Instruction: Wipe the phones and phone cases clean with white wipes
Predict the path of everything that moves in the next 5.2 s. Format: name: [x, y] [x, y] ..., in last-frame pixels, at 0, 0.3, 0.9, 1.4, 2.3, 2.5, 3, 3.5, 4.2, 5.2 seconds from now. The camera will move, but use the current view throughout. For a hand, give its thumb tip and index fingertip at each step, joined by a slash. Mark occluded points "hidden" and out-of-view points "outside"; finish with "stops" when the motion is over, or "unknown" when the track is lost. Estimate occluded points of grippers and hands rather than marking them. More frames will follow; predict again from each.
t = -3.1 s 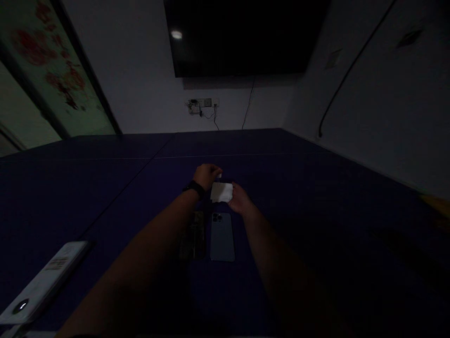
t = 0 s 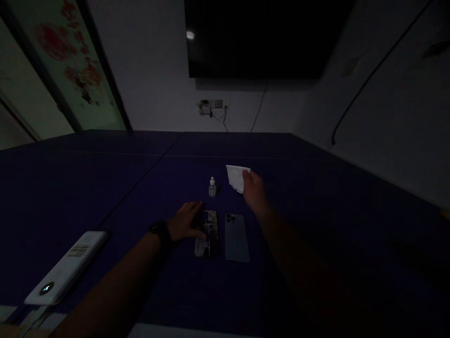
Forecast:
white wipe: [237, 177] [217, 215] [214, 216] [216, 222] [214, 216] [213, 215] [214, 215] [210, 221] [212, 216] [210, 215]
blue smartphone: [237, 237] [237, 237] [237, 237] [236, 237] [255, 231] stops
left hand: [207, 241]/[206, 205] [206, 273]/[207, 209] [204, 273]/[205, 212] [200, 274]/[206, 212] [201, 270]/[203, 209] [196, 275]/[203, 212] [195, 273]/[202, 211] [195, 272]/[202, 210] stops
right hand: [239, 174]/[233, 173] [215, 224]/[207, 218] [214, 233]/[202, 225] [225, 256]/[225, 209] [216, 229]/[206, 220] [218, 226]/[207, 223] [218, 228]/[208, 227] [214, 231]/[204, 230] [216, 228]/[205, 227] [214, 226]/[204, 224]

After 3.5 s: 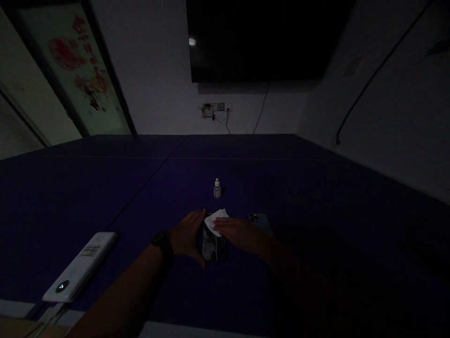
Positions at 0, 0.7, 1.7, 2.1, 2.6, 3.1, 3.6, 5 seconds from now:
right hand: [221, 231]/[210, 230] [222, 229]/[211, 227] [220, 226]/[210, 224] [220, 227]/[210, 226] [222, 226]/[213, 225] [221, 227]/[211, 225] [220, 227]/[211, 224] [214, 237]/[209, 219]

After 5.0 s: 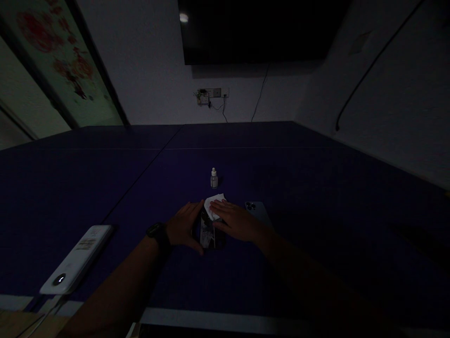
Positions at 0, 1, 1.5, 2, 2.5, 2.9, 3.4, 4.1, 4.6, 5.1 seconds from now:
white wipe: [214, 207] [216, 210] [216, 213] [217, 217] [215, 219] [214, 220] [210, 224] [218, 217] stops
right hand: [212, 227]/[206, 209] [215, 233]/[210, 215] [218, 236]/[210, 221] [219, 242]/[211, 225] [220, 246]/[210, 228] [219, 245]/[209, 227] [216, 248]/[206, 231] [221, 238]/[213, 227] [223, 236]/[214, 228] [220, 234]/[213, 227]

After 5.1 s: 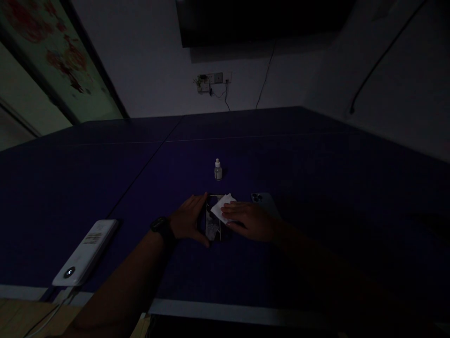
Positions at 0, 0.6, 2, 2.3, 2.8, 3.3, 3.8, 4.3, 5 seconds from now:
white wipe: [224, 208] [217, 213] [217, 212] [219, 212] [217, 211] [222, 207] [221, 213] [217, 214] [211, 218]
right hand: [226, 226]/[218, 219] [223, 235]/[212, 220] [223, 230]/[213, 220] [223, 234]/[213, 221] [221, 230]/[212, 219] [223, 224]/[217, 219] [223, 232]/[216, 227] [221, 236]/[212, 225] [216, 255]/[202, 223]

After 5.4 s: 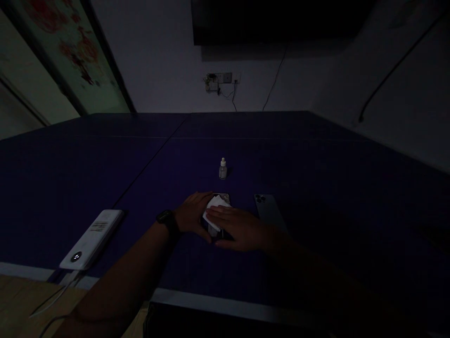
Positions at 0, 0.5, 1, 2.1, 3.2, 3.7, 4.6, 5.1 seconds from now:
right hand: [216, 247]/[207, 217] [215, 243]/[206, 217] [220, 238]/[209, 216] [217, 241]/[207, 219] [217, 243]/[206, 221] [215, 242]/[204, 222] stops

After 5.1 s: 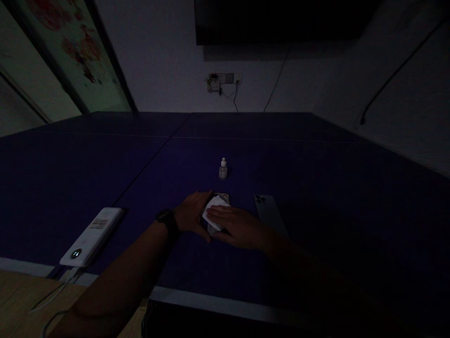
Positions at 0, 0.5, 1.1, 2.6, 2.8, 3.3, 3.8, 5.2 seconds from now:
white wipe: [215, 211] [218, 213] [227, 215] [214, 222] [219, 225] [216, 225] [229, 227] [222, 221]
right hand: [213, 239]/[205, 219] [216, 241]/[207, 220] [230, 242]/[218, 222] [214, 260]/[204, 228] [218, 260]/[208, 233] [213, 263]/[206, 231] [228, 258]/[217, 238] [226, 248]/[214, 231]

